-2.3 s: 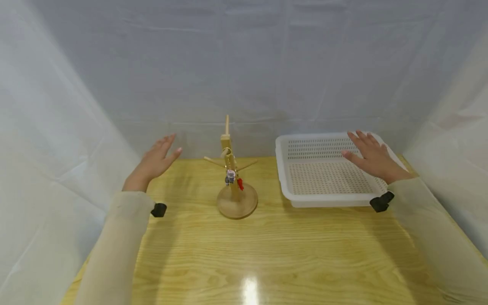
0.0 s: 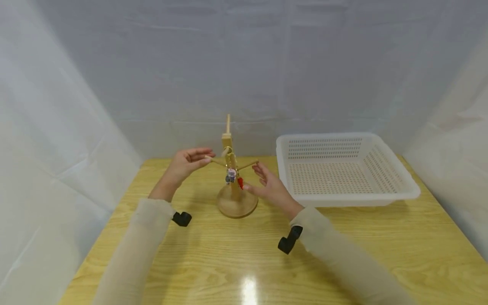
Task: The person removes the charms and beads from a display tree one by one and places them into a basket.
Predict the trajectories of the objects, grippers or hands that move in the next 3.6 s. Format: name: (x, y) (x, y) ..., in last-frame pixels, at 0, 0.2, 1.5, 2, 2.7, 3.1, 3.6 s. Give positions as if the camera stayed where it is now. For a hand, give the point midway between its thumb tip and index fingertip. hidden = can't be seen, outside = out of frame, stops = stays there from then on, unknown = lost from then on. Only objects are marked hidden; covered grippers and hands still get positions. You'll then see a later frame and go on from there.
red charm keychain: (240, 182) (240, 182) (240, 181) (242, 180) (247, 175) (253, 170) (261, 163)

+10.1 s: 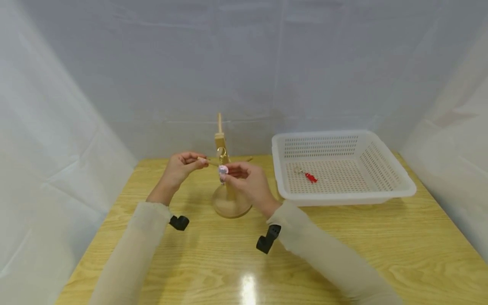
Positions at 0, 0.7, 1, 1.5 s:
pink and purple figure keychain: (223, 170) (222, 170) (224, 169) (243, 165)
right hand: (217, 172) (215, 172) (217, 171) (236, 168)

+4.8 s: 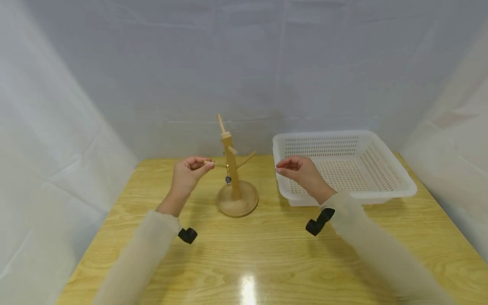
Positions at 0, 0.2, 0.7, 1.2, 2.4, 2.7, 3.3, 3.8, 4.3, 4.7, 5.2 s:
blue charm keychain: (228, 180) (228, 180) (230, 181) (233, 181) (234, 181) (234, 181) (237, 184) (241, 183) (245, 178) (248, 177) (249, 175)
green and white charm keychain: hidden (223, 153) (224, 154) (226, 154) (227, 154) (227, 154) (227, 158) (229, 159) stops
left hand: (208, 162) (209, 163) (211, 166) (217, 166) (210, 120) (211, 123) (205, 131) (207, 134) (210, 137) stops
right hand: (269, 168) (262, 172) (250, 179) (235, 184) (232, 189) (234, 187) (236, 185) (237, 183) (239, 178) (240, 177) (241, 175)

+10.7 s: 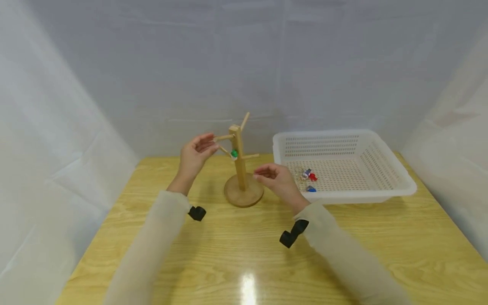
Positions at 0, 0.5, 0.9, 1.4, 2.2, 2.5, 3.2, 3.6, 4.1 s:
left hand: (211, 140) (216, 146) (216, 149) (212, 154) (210, 158) stops
right hand: (248, 174) (234, 172) (234, 169) (237, 165) (231, 158) (230, 159) (232, 162) stops

